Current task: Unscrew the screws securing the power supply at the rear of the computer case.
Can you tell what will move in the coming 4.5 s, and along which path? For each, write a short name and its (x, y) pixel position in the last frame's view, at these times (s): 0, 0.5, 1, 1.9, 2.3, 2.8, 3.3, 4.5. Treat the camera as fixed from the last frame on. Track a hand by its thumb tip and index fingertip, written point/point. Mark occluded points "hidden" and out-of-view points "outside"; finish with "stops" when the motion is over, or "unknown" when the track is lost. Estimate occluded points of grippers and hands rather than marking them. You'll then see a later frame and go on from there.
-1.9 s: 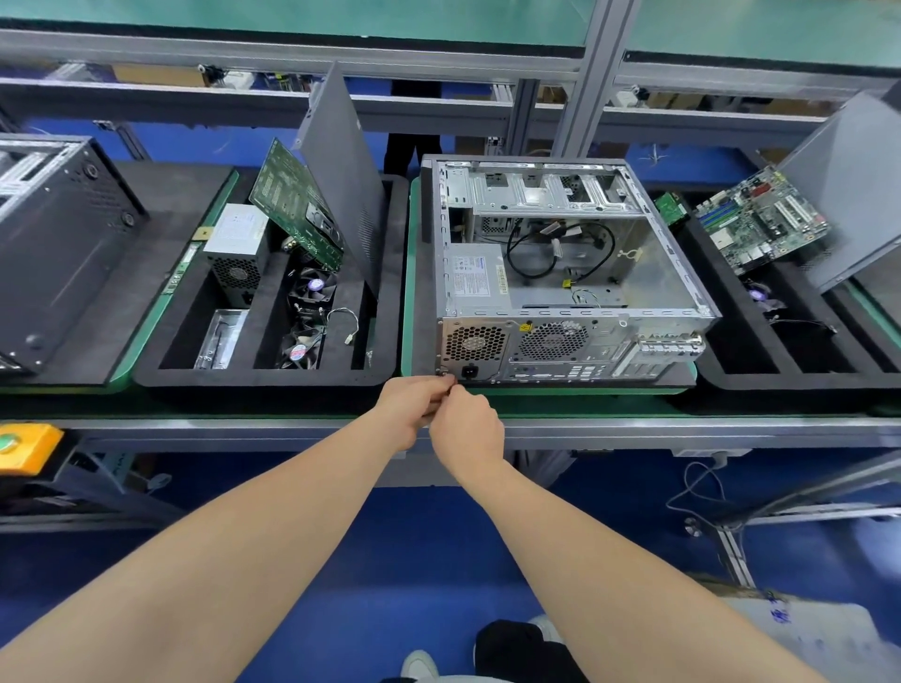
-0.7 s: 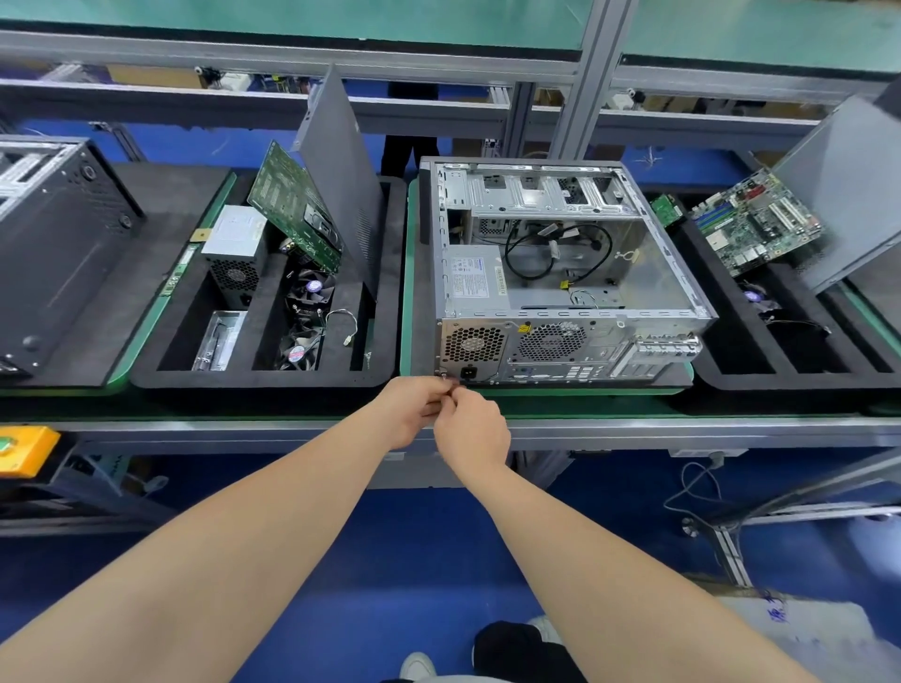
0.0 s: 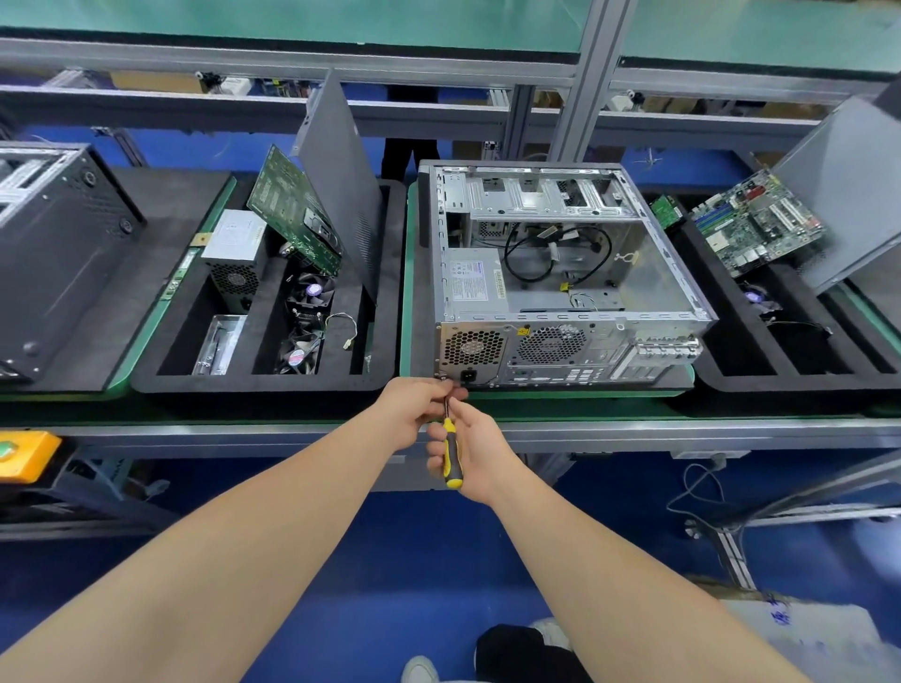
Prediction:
yellow and black screwdriver: (450, 445) (455, 471) (455, 461) (455, 442) (458, 448) (463, 455) (457, 441) (457, 443)
right hand: (448, 400)/(425, 417) (453, 406)/(437, 426) (455, 403)/(451, 419) (448, 405)/(439, 420) (456, 400)/(447, 420) (452, 401)/(444, 426) (444, 402)/(438, 414) (452, 400)/(432, 412)

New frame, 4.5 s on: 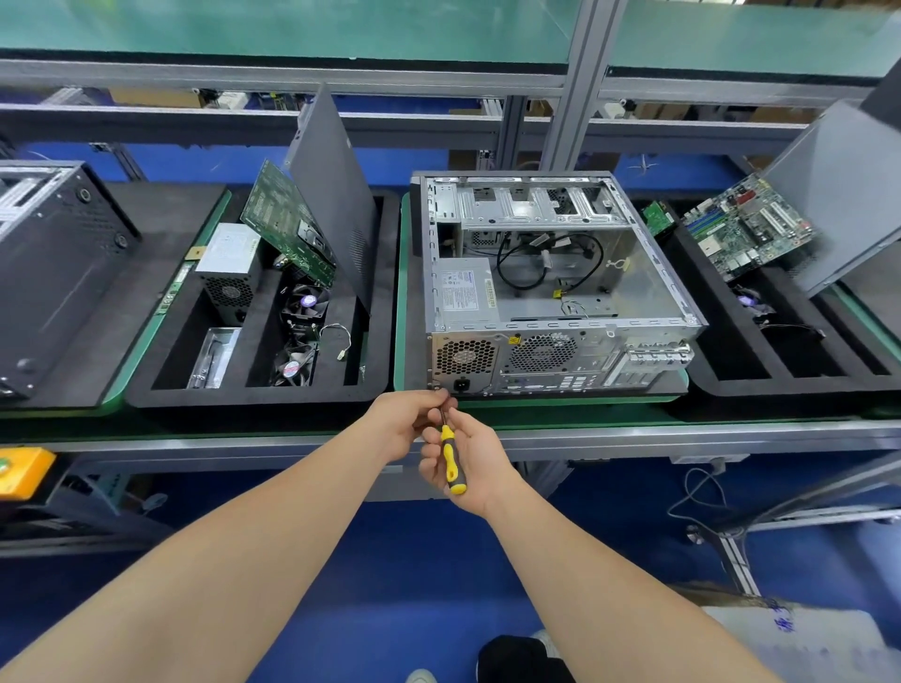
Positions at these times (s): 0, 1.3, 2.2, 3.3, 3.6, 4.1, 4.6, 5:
yellow and black screwdriver: (450, 453) (447, 429) (450, 452) (477, 484) (557, 509) (748, 393) (753, 368) (763, 357)
left hand: (447, 395)/(452, 406) (442, 393)/(440, 397) (433, 399)/(442, 400) (474, 399)/(477, 400) (559, 407)/(564, 410) (728, 391)/(733, 396) (731, 367)/(737, 361) (732, 361)/(735, 362)
right hand: (445, 410)/(425, 422) (443, 412)/(440, 418) (439, 413)/(429, 428) (477, 423)/(460, 441) (566, 434)/(546, 440) (748, 408)/(730, 421) (746, 370)/(737, 379) (752, 364)/(746, 381)

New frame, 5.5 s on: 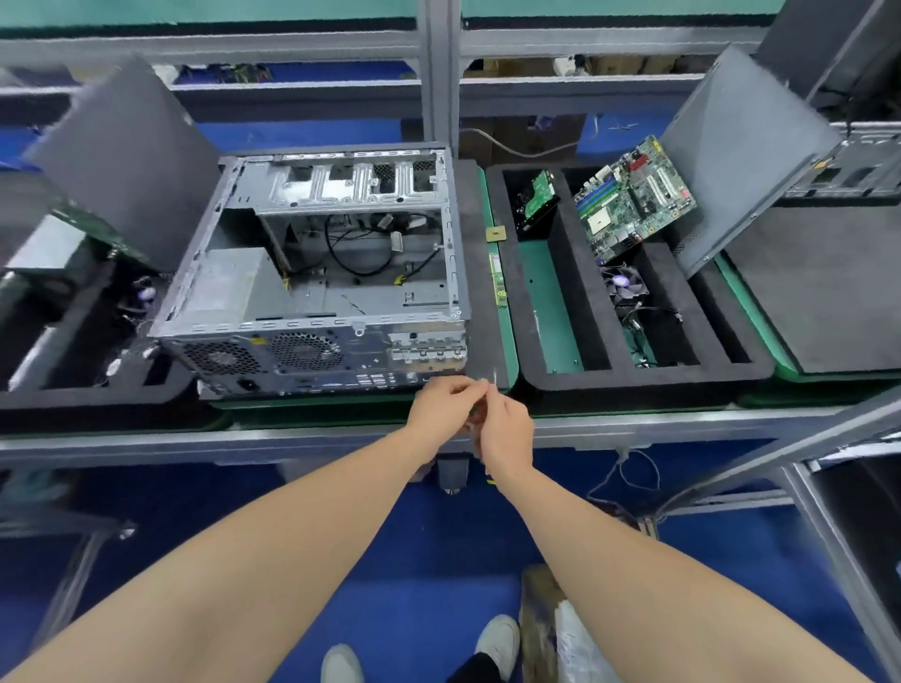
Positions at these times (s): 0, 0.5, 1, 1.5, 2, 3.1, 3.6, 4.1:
yellow and black screwdriver: (494, 383) (312, 481) (282, 471) (285, 466) (274, 467) (268, 468) (271, 467) (262, 469)
left hand: (484, 379)/(494, 391) (300, 411)/(310, 415) (279, 406)/(286, 402) stops
right hand: (493, 386)/(467, 409) (310, 427)/(289, 460) (283, 437)/(262, 444) (280, 436)/(266, 441) (272, 452)/(260, 438) (250, 443)/(258, 441) (272, 448)/(253, 440) (248, 450)/(255, 447)

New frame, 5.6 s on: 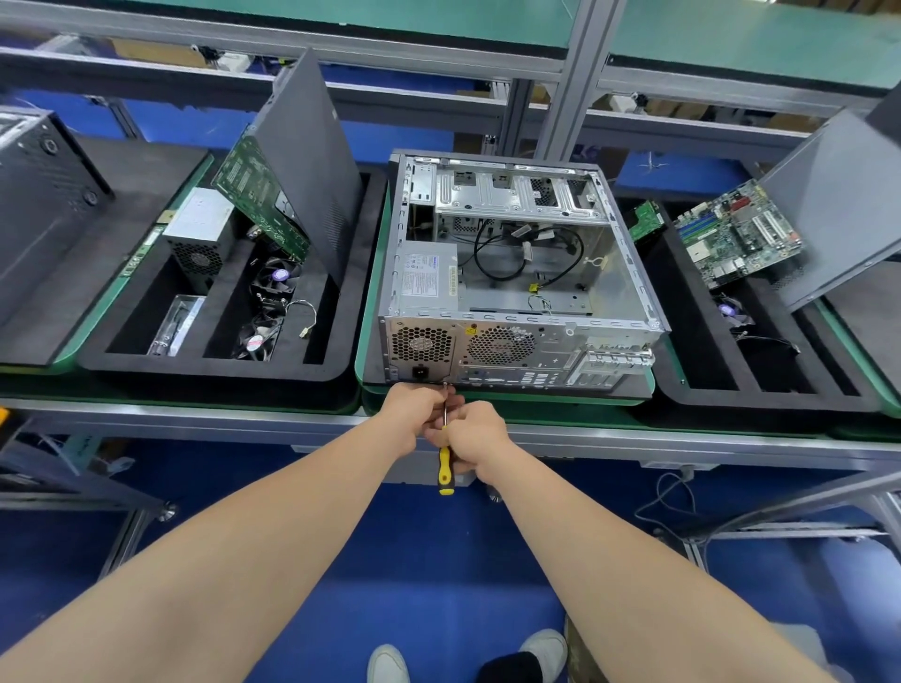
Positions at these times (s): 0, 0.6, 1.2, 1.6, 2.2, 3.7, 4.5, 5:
yellow and black screwdriver: (445, 458) (447, 456) (448, 460) (451, 478) (448, 445) (444, 452) (449, 472) (453, 452)
right hand: (427, 432)/(434, 434) (443, 414)/(428, 432) (449, 420)/(436, 437) (449, 414)/(452, 420) (444, 411)/(431, 418) (443, 415)/(429, 417) (448, 410)/(449, 418) (446, 407)/(430, 421)

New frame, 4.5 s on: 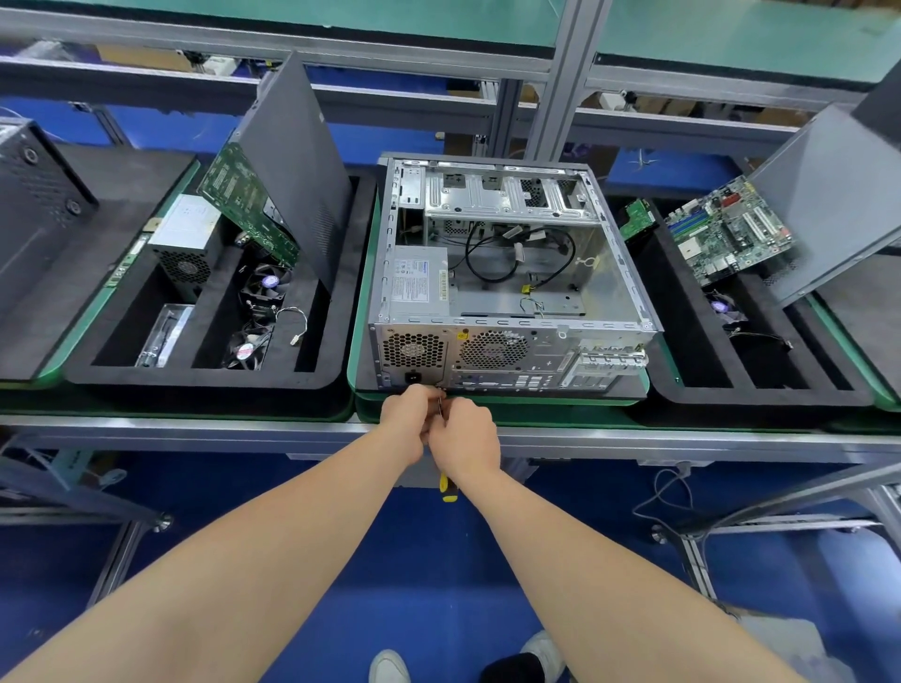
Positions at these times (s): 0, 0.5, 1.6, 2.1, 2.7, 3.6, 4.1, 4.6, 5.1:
yellow and black screwdriver: (445, 479) (448, 458) (441, 460) (442, 466) (532, 490) (742, 359) (731, 346) (664, 344) (658, 353)
left hand: (442, 398)/(441, 399) (444, 396)/(449, 403) (444, 392)/(445, 403) (446, 395)/(449, 399) (543, 416)/(547, 416) (705, 357)/(699, 354) (687, 341)/(688, 343) (639, 338)/(646, 320) (646, 362)/(650, 335)
right hand: (442, 416)/(444, 424) (440, 412)/(424, 427) (436, 415)/(432, 423) (436, 415)/(435, 423) (536, 435)/(529, 434) (732, 369)/(716, 373) (722, 360)/(706, 360) (657, 342)/(654, 343) (654, 348)/(658, 358)

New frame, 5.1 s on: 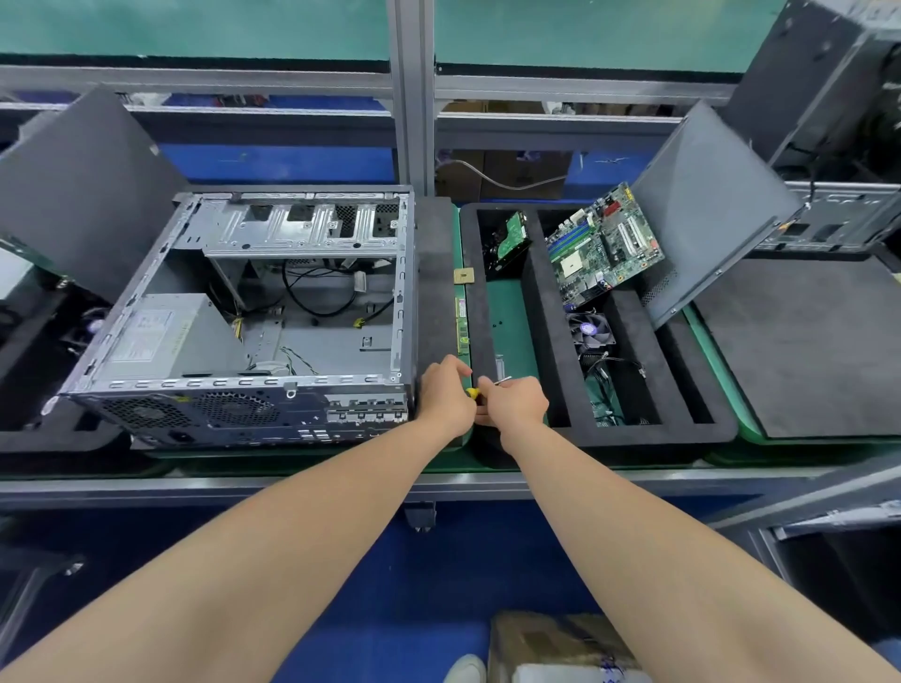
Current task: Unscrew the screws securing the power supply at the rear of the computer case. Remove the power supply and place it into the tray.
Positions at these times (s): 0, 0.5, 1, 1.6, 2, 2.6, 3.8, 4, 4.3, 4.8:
yellow and black screwdriver: (479, 391) (452, 403) hidden hidden hidden hidden hidden hidden hidden hidden
left hand: (457, 403)/(467, 372) (457, 319)/(469, 292) (218, 292)/(243, 266) (148, 299)/(141, 305) (149, 294)/(141, 304) (148, 291)/(137, 306) (146, 294)/(133, 311) (147, 293)/(134, 306) (146, 291)/(134, 306) (149, 305)/(147, 319)
right hand: (483, 384)/(493, 394) (476, 323)/(479, 333) (299, 266)/(301, 273) (156, 275)/(231, 293) (167, 277)/(201, 313) (158, 275)/(183, 310) (149, 278)/(213, 301) (145, 275)/(229, 295) (165, 276)/(236, 291) (129, 273)/(223, 301)

